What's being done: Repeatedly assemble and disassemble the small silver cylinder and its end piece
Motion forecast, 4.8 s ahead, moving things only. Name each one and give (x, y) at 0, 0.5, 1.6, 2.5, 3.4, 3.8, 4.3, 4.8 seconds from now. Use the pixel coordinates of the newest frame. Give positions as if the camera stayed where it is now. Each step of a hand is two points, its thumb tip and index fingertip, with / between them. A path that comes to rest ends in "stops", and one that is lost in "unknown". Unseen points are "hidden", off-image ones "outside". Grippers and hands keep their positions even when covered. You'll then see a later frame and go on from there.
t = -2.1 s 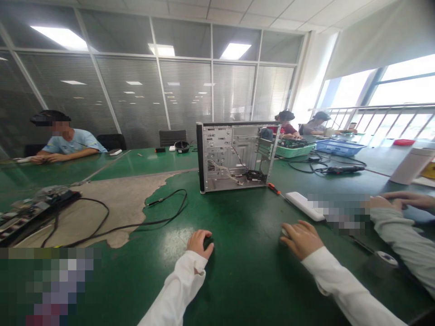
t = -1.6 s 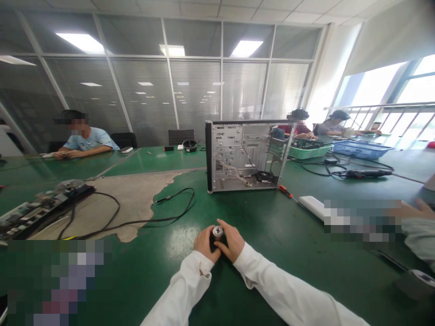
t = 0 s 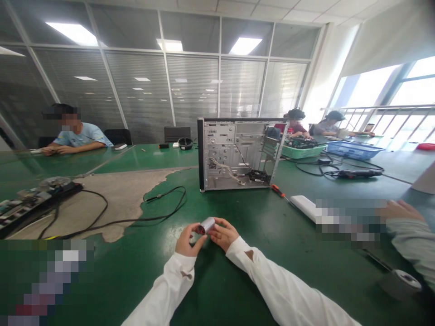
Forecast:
small silver cylinder: (207, 226) (205, 226) (203, 233) (206, 235) stops
left hand: (204, 236)/(199, 226) (201, 233)/(200, 238) (202, 235)/(202, 228) (210, 244)/(207, 232) stops
right hand: (215, 226)/(213, 220) (215, 231)/(213, 219) (210, 234)/(209, 221) (212, 239)/(207, 227) (218, 219)/(217, 218) (221, 220)/(220, 216) (219, 222)/(218, 217) (217, 223)/(216, 218)

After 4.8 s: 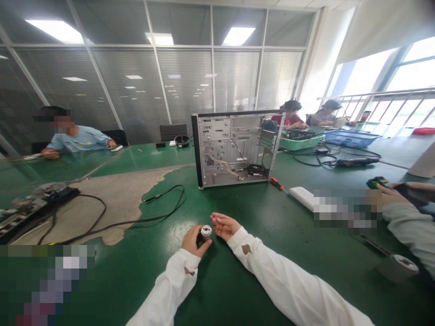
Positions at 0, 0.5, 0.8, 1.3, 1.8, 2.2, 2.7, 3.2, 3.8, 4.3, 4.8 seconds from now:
small silver cylinder: (206, 234) (206, 233) (206, 232) (206, 233) (206, 233) (205, 233) (206, 232) (205, 233) (287, 244) (336, 223) hidden
tiny metal end piece: (213, 216) (213, 215) (213, 219) (211, 223) (209, 225) (206, 227) hidden hidden hidden hidden hidden
right hand: (216, 220)/(215, 214) (217, 220)/(216, 213) (215, 222)/(216, 213) (212, 225)/(216, 220) (212, 228)/(209, 223) (210, 229)/(208, 227) (209, 242)/(204, 221) (209, 242)/(203, 230) (287, 253)/(284, 239) (329, 227)/(343, 217) (385, 266)/(409, 252)

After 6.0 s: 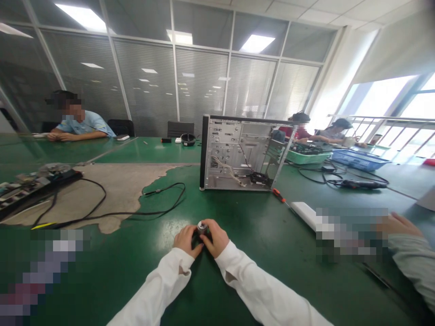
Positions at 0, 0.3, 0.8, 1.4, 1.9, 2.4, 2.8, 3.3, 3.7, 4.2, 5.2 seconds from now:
small silver cylinder: (202, 229) (203, 231) (199, 230) (199, 233) (199, 235) (196, 230) (192, 228) (201, 232) (206, 226) (203, 231) (203, 235)
left hand: (200, 245)/(199, 229) (202, 244)/(199, 231) (200, 236)/(194, 227) (203, 237)/(197, 226) (204, 241)/(203, 227) (198, 232)/(195, 228) (193, 229)/(190, 221) (200, 238)/(204, 227) (205, 242)/(201, 221) (203, 244)/(201, 227) (206, 246)/(203, 232)
right hand: (206, 238)/(202, 224) (205, 235)/(207, 223) (208, 227)/(210, 226) (204, 233)/(199, 236) (204, 233)/(197, 238) (202, 235)/(199, 245) (208, 231)/(202, 236) (209, 228)/(209, 225) (210, 231)/(210, 220) (207, 243)/(204, 222) (207, 231)/(205, 232)

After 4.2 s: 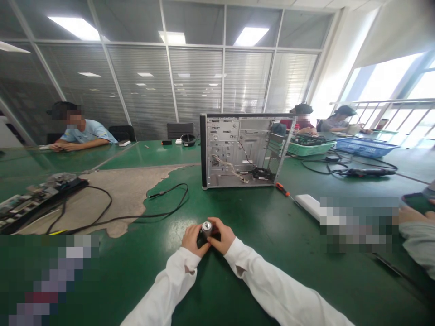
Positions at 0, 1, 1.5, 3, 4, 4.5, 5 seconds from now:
small silver cylinder: (207, 229) (207, 234) (209, 234) (209, 234) (222, 244) (358, 271) (363, 267)
tiny metal end piece: hidden (207, 228) (220, 216) (221, 225) (218, 227) stops
left hand: (208, 242)/(205, 226) (210, 244)/(207, 231) (211, 244)/(208, 231) (210, 245)/(207, 230) (210, 250)/(209, 236) stops
right hand: (211, 241)/(207, 220) (211, 230)/(209, 230) (221, 216)/(220, 216) (229, 233)/(218, 219) (224, 253)/(221, 233) (348, 272)/(364, 254) (254, 265)/(241, 248)

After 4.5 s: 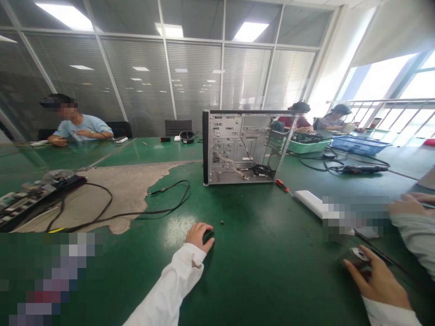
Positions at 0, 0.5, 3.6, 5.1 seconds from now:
small silver cylinder: hidden hidden (319, 228) (215, 224)
small silver cylinder: (358, 260) (366, 254) stops
left hand: (212, 240)/(212, 231) (211, 240)/(213, 230) (210, 239)/(212, 230) (215, 237)/(210, 219)
right hand: (347, 262)/(362, 245) (259, 257)/(246, 242) (317, 227)/(320, 224) (218, 223)/(220, 216)

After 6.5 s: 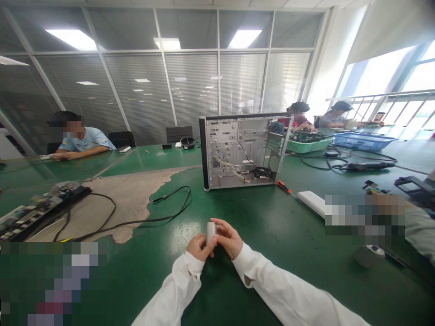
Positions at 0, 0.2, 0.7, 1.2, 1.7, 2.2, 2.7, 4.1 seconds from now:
small silver cylinder: (211, 233) (212, 233) (212, 233) (212, 233) (212, 234) (212, 233) (213, 233) (223, 243)
tiny metal end piece: hidden hidden hidden (214, 231) (212, 229) (222, 229) (225, 231) hidden
left hand: (214, 239)/(213, 249) (214, 239)/(215, 251) (212, 242)/(211, 229) (214, 242)/(211, 231) (215, 242)/(212, 231) (214, 242)/(211, 231) (215, 242)/(211, 230) (221, 253)/(219, 247)
right hand: (215, 238)/(213, 221) (215, 238)/(214, 222) (217, 244)/(215, 222) (217, 236)/(211, 225) (214, 230)/(211, 229) (222, 229)/(222, 228) (229, 235)/(226, 225) (224, 254)/(219, 235)

